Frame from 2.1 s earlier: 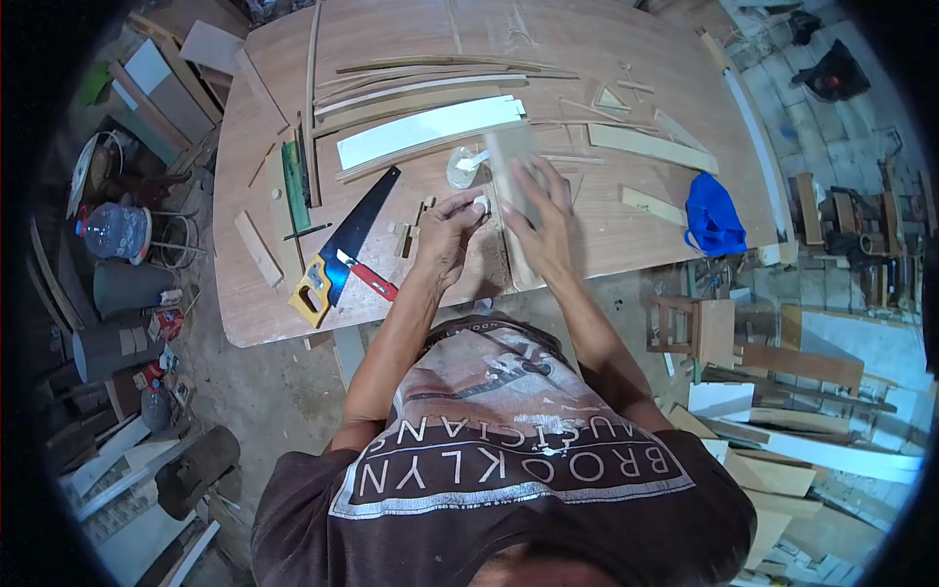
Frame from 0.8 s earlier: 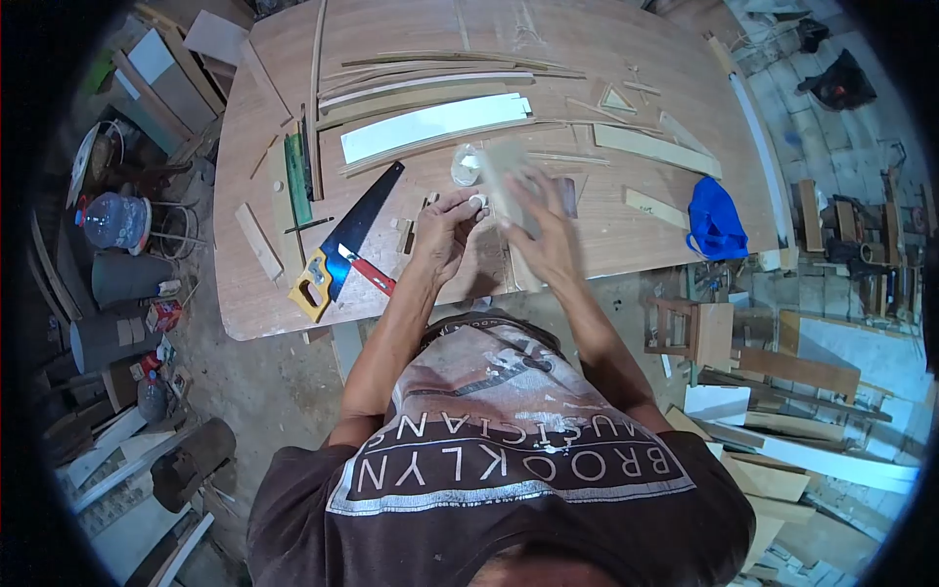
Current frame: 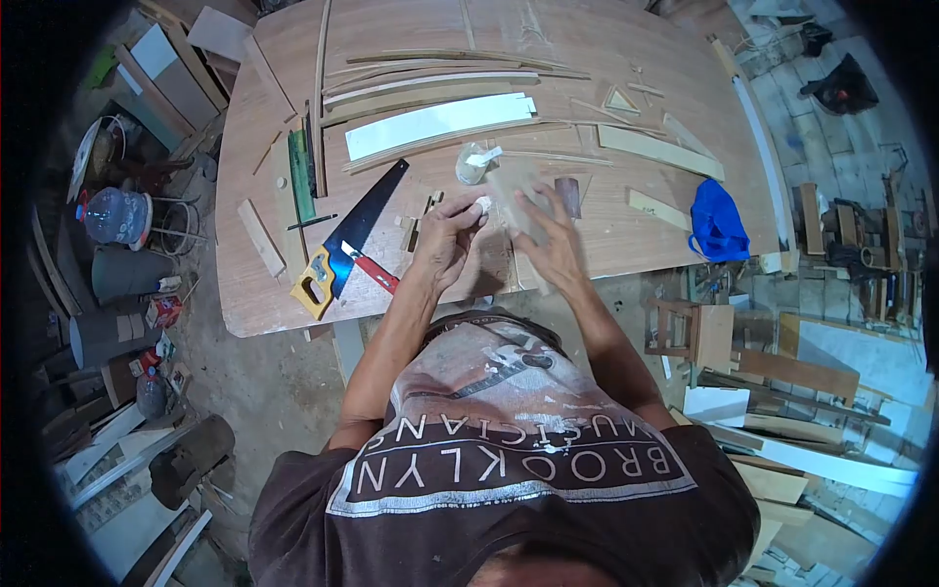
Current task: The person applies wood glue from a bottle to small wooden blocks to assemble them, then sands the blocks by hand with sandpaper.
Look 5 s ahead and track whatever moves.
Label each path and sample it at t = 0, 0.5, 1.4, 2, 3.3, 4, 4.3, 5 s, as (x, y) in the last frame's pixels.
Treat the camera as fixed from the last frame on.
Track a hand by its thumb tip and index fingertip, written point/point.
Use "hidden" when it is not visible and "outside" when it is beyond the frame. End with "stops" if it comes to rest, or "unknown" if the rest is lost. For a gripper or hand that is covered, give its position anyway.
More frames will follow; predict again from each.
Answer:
long wooden sanding block: (525, 220) (503, 199) (487, 197) (505, 180) (491, 220) (520, 210) (512, 245) (526, 228)
small round wooden block: (483, 204) (481, 203) (478, 203) (484, 205) (461, 208) (483, 244) (423, 257) (432, 221)
left hand: (478, 207)/(485, 194) (480, 206)/(491, 194) (480, 208)/(483, 195) (485, 211)/(484, 195) (454, 215)/(461, 199) (484, 248)/(486, 236) (419, 258)/(423, 250) (422, 227)/(425, 214)
right hand: (512, 233)/(515, 192) (504, 232)/(503, 188) (485, 183)/(497, 152) (498, 152)/(495, 142) (487, 214)/(492, 174) (518, 207)/(531, 177) (508, 256)/(516, 222) (487, 156)/(488, 146)

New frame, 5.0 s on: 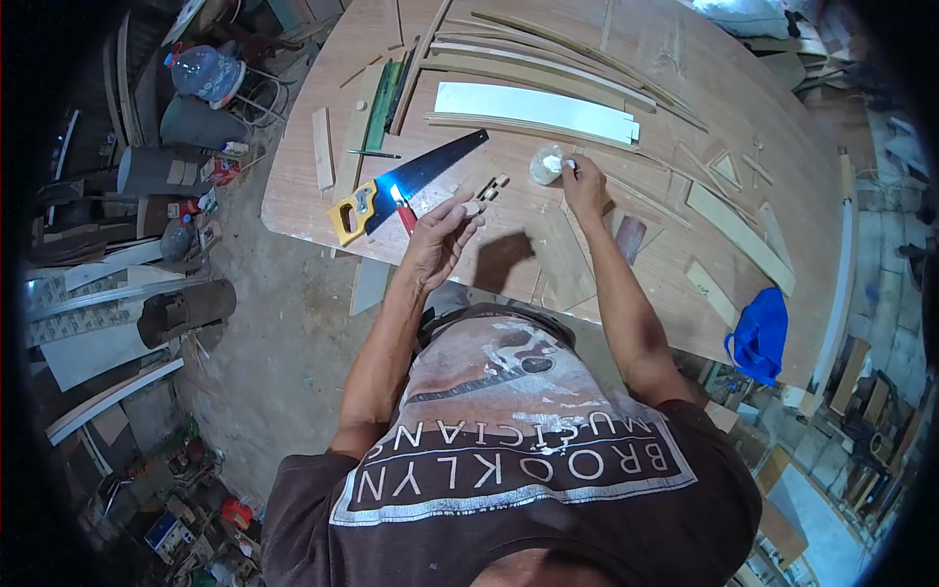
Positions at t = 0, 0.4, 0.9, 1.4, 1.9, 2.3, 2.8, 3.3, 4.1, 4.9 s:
small round wooden block: (472, 208) (471, 178) (508, 161) (514, 162) (515, 165) (517, 173) (516, 179) (495, 186) (422, 176) (466, 174)
flat glue spreader stick: (565, 164) (580, 154) (575, 160) (566, 166) (567, 175) (559, 181) (555, 184) (534, 197) (562, 159) (563, 163)
left hand: (458, 212)/(470, 198) (456, 177)/(473, 166) (493, 155)/(502, 160) (502, 155)/(520, 155) (518, 180)/(511, 141) (518, 187)/(512, 141) (516, 196)/(510, 150) (497, 200)/(488, 157) (425, 186)/(425, 171) (457, 185)/(470, 172)
right hand: (565, 164)/(570, 154) (596, 159)/(596, 159) (597, 182)/(594, 176) (588, 181)/(585, 176) (588, 186)/(586, 181) (575, 185)/(575, 182) (577, 187)/(578, 179) (561, 225)/(548, 211) (567, 162)/(566, 151) (551, 152)/(555, 129)

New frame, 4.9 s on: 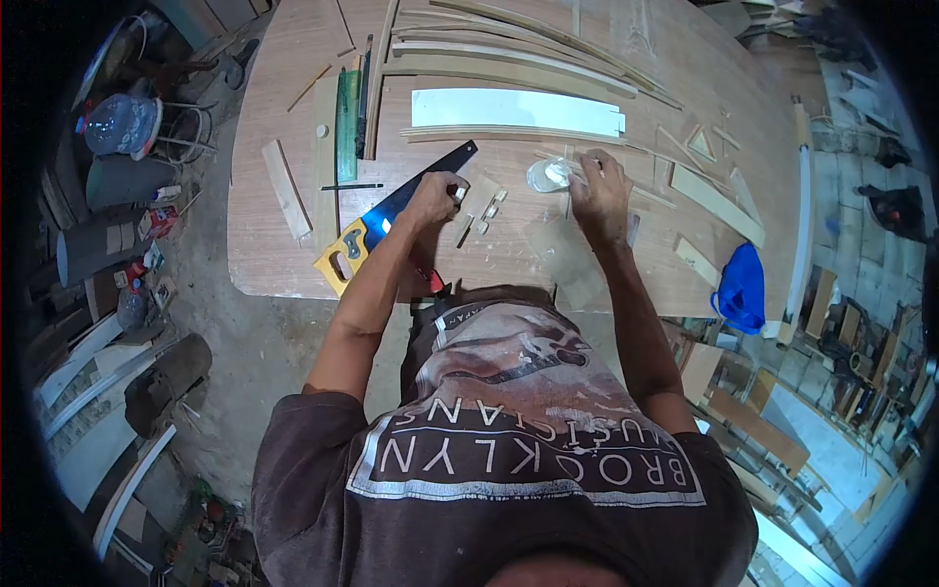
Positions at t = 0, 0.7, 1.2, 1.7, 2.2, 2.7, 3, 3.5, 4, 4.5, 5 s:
long wooden sanding block: (566, 260) (566, 260) (566, 260) (566, 260) (566, 260) (566, 260) (566, 260) (566, 260) (566, 260) (569, 262) (633, 270)
small round wooden block: (321, 131) (321, 131) (321, 131) (321, 131) (321, 131) (321, 131) (321, 131) (321, 131) (328, 130) (468, 211) (634, 274)
left hand: (453, 206)/(463, 189) (454, 202)/(465, 186) (459, 191)/(459, 190) (461, 192)/(462, 191) (435, 192)/(435, 187) (437, 218)/(440, 211) (426, 231)/(421, 220) (318, 182)/(310, 178) (334, 129)/(333, 122) (459, 216)/(465, 197) (630, 278)/(635, 266)
right hand: (575, 180)/(579, 156) (572, 222)/(580, 201) (499, 216)/(499, 217) (496, 214)/(496, 214) (502, 219)/(502, 218) (500, 237)/(500, 229) (498, 244)/(496, 235) (539, 246)/(540, 255) (552, 293)/(571, 281) (552, 277)/(579, 238) (659, 282)/(664, 249)

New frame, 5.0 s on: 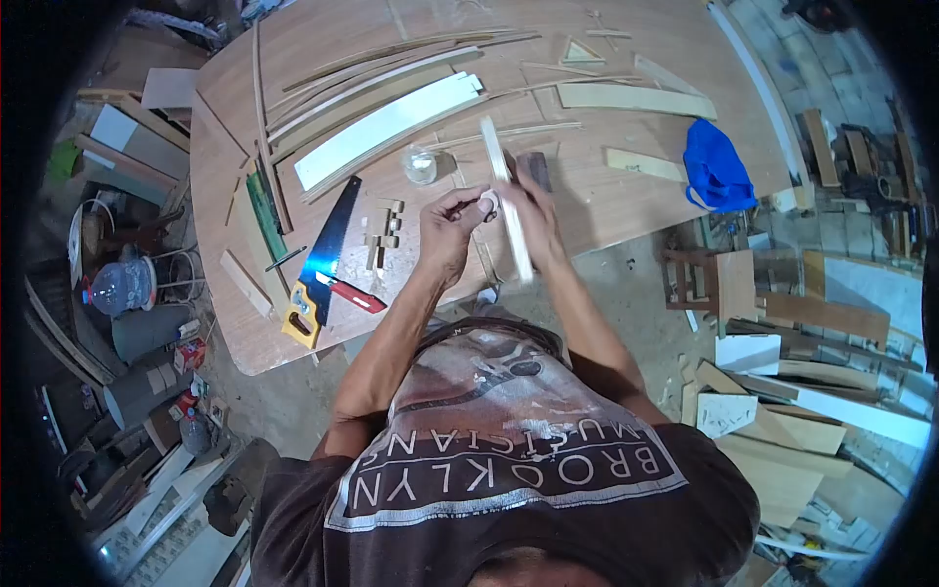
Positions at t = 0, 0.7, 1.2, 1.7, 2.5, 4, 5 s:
long wooden sanding block: (508, 200) (555, 161) (567, 173) (557, 210) (506, 221) (447, 239) (468, 198)
small round wooden block: (489, 201) (531, 192) (525, 187) (523, 189) (484, 211) (415, 188) (415, 189)
left hand: (486, 207)/(489, 193) (523, 194)/(526, 180) (521, 188)/(521, 179) (521, 193)/(520, 183) (484, 215)/(484, 202) (415, 191)/(427, 175) (409, 196)/(417, 177)
right hand: (504, 191)/(513, 159) (551, 149)/(535, 157) (566, 156)/(556, 133) (551, 180)/(548, 161) (488, 210)/(483, 179) (436, 228)/(457, 178) (441, 188)/(461, 139)

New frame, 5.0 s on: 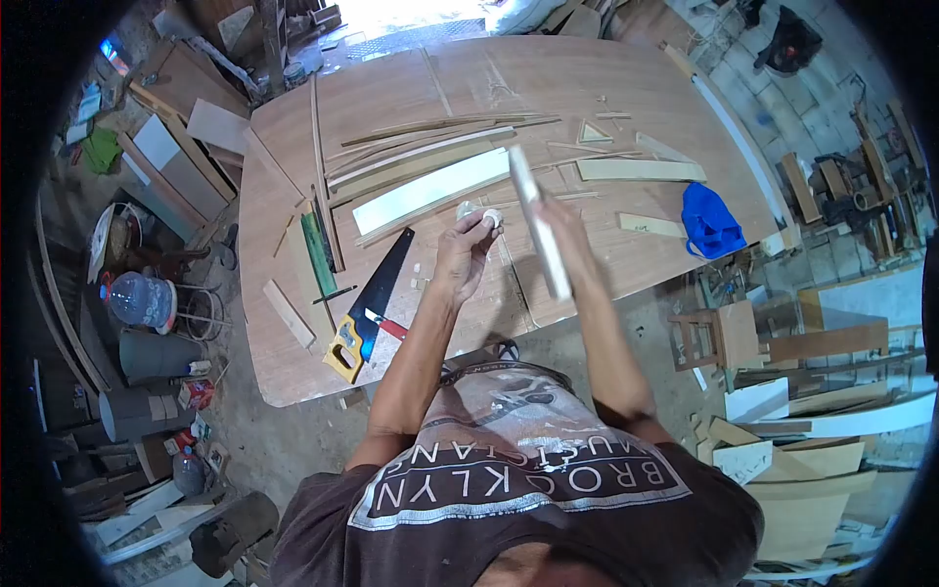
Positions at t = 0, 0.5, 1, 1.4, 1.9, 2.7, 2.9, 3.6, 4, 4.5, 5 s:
long wooden sanding block: (538, 222) (513, 234) (508, 206) (504, 198) (521, 197) (521, 195) (524, 236) (509, 197) (501, 211) (507, 236) (500, 213)
small round wooden block: (491, 219) (492, 218) (493, 216) (495, 217) (496, 216) (501, 219) (494, 216) (509, 232) (501, 231) (493, 224) (486, 217)
left hand: (489, 222)/(492, 211) (499, 220)/(505, 214) (489, 221)/(494, 211) (491, 224)/(499, 215) (494, 215)/(499, 202) (495, 223)/(496, 209) (485, 219)/(490, 205) (506, 236)/(506, 223) (499, 235)/(480, 225) (493, 232)/(493, 219) (488, 224)/(490, 213)
right hand: (526, 207)/(531, 181) (500, 240)/(523, 196) (500, 193)/(512, 177) (501, 185)/(513, 164) (514, 176)/(515, 162) (513, 182)/(515, 172) (512, 220)/(515, 198) (499, 188)/(503, 175) (492, 202)/(489, 187) (496, 238)/(514, 198) (492, 200)/(508, 182)

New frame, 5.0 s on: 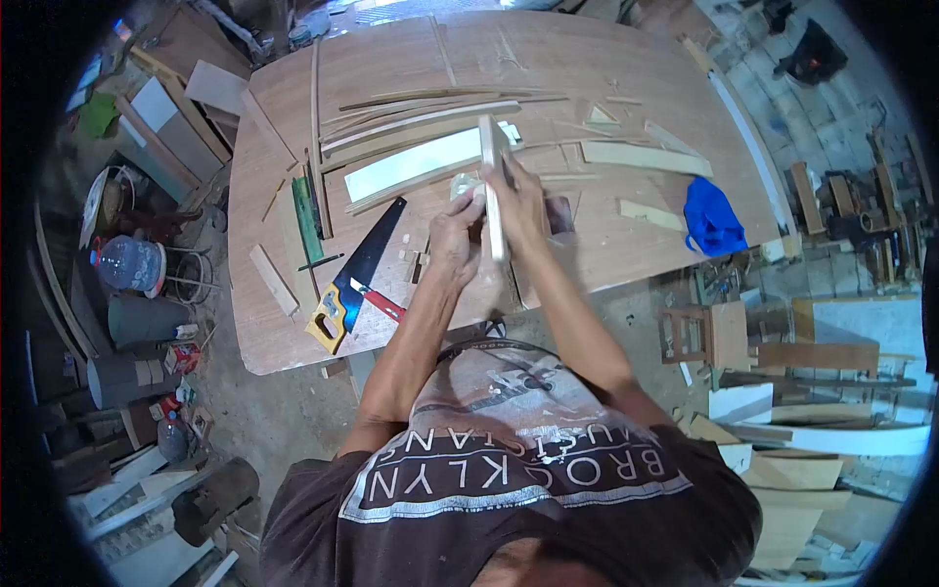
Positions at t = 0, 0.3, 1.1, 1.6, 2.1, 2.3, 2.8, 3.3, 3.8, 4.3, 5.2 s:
long wooden sanding block: (494, 189) (499, 217) (516, 195) (497, 221) (511, 214) (488, 172) (505, 152) (504, 196) (501, 197) (500, 183) (513, 161)
small round wooden block: (480, 192) (478, 200) (472, 197) (473, 196) (486, 200) (494, 207) (487, 205) (480, 197) (485, 199) (489, 201) (495, 195)
right hand: (487, 174)/(506, 157) (488, 205)/(509, 172) (509, 177)/(507, 164) (487, 216)/(499, 178) (499, 197)/(503, 171) (476, 158)/(480, 149) (496, 133)/(506, 124) (491, 185)/(516, 153) (487, 190)/(511, 153) (491, 171)/(510, 149) (504, 137)/(502, 135)

